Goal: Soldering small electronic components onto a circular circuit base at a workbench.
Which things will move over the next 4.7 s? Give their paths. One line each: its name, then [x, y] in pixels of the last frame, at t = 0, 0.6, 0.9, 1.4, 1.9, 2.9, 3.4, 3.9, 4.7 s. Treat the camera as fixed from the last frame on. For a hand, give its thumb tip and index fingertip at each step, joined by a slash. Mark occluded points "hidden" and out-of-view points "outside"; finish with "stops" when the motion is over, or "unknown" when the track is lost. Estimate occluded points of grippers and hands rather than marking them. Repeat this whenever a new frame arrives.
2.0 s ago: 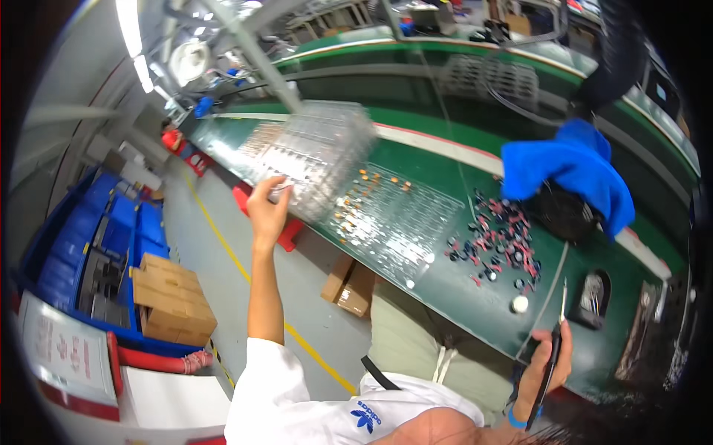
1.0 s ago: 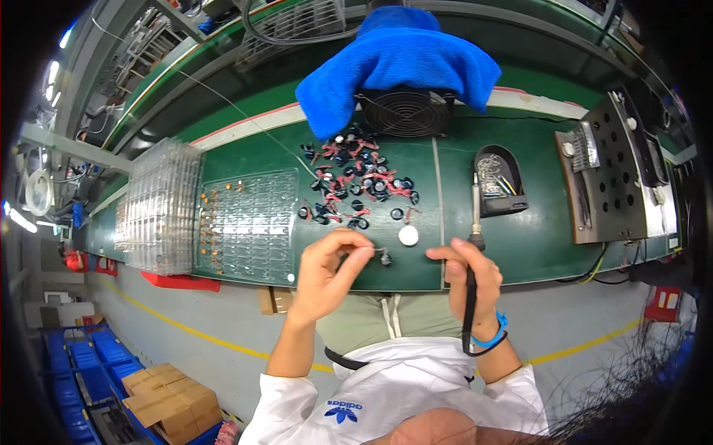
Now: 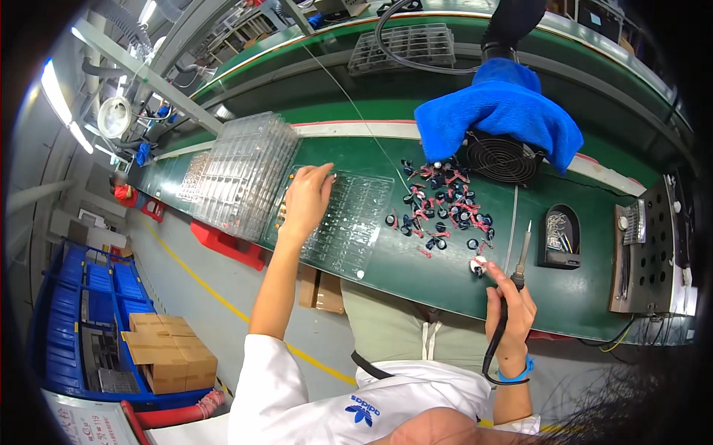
black-handled soldering iron: [515, 289] [525, 307] [530, 316] [526, 319] [525, 319] [543, 299] [541, 300] [544, 299] hidden
small orange flex circuit: hidden [443, 247] [476, 259] [477, 265] stops
left hand: [330, 177]/[329, 166] [432, 252]/[440, 244] [464, 263]/[471, 256] stops

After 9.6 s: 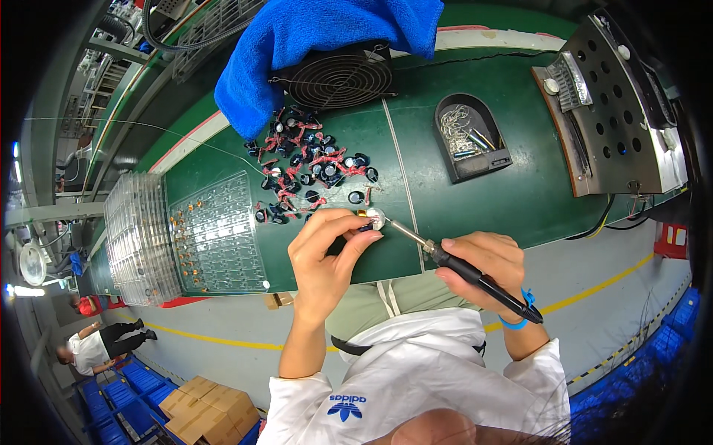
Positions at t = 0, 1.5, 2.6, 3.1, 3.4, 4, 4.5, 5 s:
black-handled soldering iron: [459, 267] [467, 247] [460, 222] [453, 233] [449, 225] [417, 227] [432, 222] [433, 221]
small black speaker with red wires: [261, 215] [261, 215] [261, 215] [267, 211] [317, 218] [348, 228] [373, 236] [375, 237]
left hand: [370, 234]/[363, 220] [371, 224]/[358, 212] [240, 221]/[234, 206] [261, 210]/[259, 203] [311, 231]/[308, 220] [378, 237]/[374, 220] [191, 218]/[185, 206] [197, 209]/[192, 196]
right hand: [434, 272]/[446, 243] [442, 267]/[455, 224] [442, 236]/[451, 186] [430, 239]/[437, 202] [424, 236]/[429, 197] [402, 247]/[386, 234] [408, 230]/[398, 219] [410, 231]/[400, 216]

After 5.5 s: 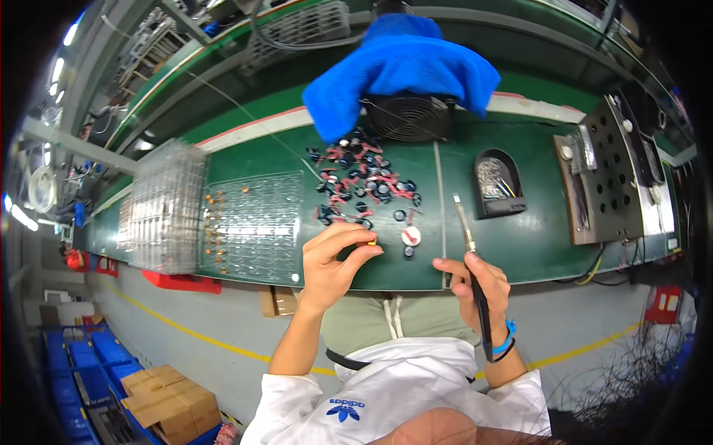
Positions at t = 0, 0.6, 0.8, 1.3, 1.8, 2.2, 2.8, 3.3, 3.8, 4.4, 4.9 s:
black-handled soldering iron: [475, 270] [463, 294] [459, 295] [458, 296] [465, 294] [461, 297] [461, 297] [467, 295] [498, 260] [493, 240] [485, 247]
small black speaker with red wires: [409, 251] [409, 251] [409, 251] [409, 251] [409, 251] [409, 251] [409, 251] [409, 251] [402, 253] [170, 184] hidden
small orange flex circuit: [372, 243] [409, 241] [410, 241] [413, 244] [414, 241] [413, 242] [413, 242] [413, 242] hidden hidden hidden
left hand: [373, 248]/[369, 234] [404, 248]/[407, 238] [405, 249]/[406, 238] [407, 251]/[408, 239] [408, 247]/[409, 234] [406, 244]/[406, 235] [405, 243]/[407, 234] [405, 245]/[407, 236] [403, 246]/[404, 237] [169, 181]/[164, 175] [273, 177]/[274, 168]
right hand: [449, 286]/[460, 252] [449, 298]/[465, 279] [445, 296]/[458, 278] [444, 297]/[457, 278] [452, 300]/[466, 280] [446, 299]/[460, 280] [445, 298]/[458, 280] [451, 300]/[466, 279] [484, 260]/[497, 239] [483, 240]/[495, 214] [469, 251]/[477, 224]

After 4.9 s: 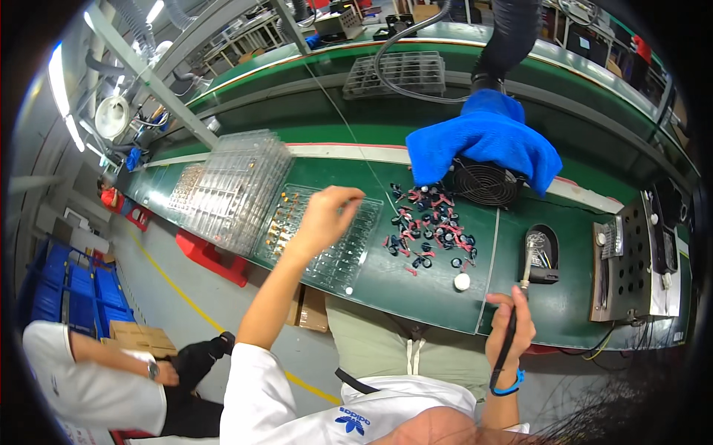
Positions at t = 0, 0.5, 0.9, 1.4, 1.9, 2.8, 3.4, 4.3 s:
black-handled soldering iron: [517, 306] [512, 309] [497, 312] [482, 305] [487, 303] [505, 316] [492, 341] [488, 340]
small black speaker with red wires: [397, 190] [397, 185] [440, 262] [460, 288] stops
small orange flex circuit: hidden hidden hidden hidden hidden [359, 238] [457, 281] [456, 285]
left hand: [353, 199]/[356, 192] [389, 187]/[395, 181] [428, 264]/[433, 256] [442, 294]/[452, 285] [432, 304]/[442, 292] [354, 242]/[355, 233] [449, 284]/[453, 278] [446, 289]/[452, 282]
right hand: [503, 307]/[515, 285] [498, 307]/[507, 290] [485, 309]/[484, 302] [470, 310]/[470, 303] [470, 314]/[468, 300] [483, 319]/[492, 304] [479, 339]/[495, 324] [475, 338]/[491, 325]

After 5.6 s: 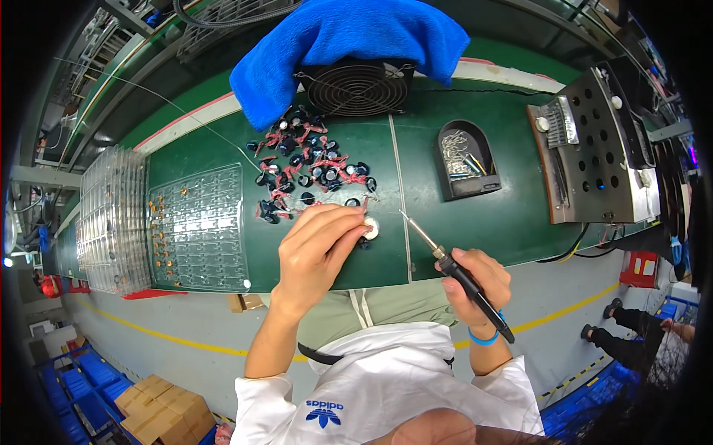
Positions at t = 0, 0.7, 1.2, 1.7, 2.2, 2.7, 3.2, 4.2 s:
black-handled soldering iron: [457, 274] [464, 250] [460, 251] [462, 252] [461, 252] [474, 243] [496, 230] [461, 230]
small black speaker with red wires: [363, 243] [363, 243] hidden hidden hidden hidden [334, 257] hidden
left hand: [361, 228]/[359, 218] [356, 230]/[358, 221] [358, 230]/[363, 222] [358, 230]/[363, 222] [358, 231]/[362, 223] [364, 227]/[366, 220] [322, 246]/[319, 240] [170, 167]/[167, 154]
right hand: [439, 282]/[454, 251] [448, 263]/[447, 234] [445, 266]/[443, 237] [443, 265]/[441, 237] [443, 267]/[441, 237] [459, 256]/[461, 222] [490, 223]/[497, 200] [448, 227]/[461, 197]

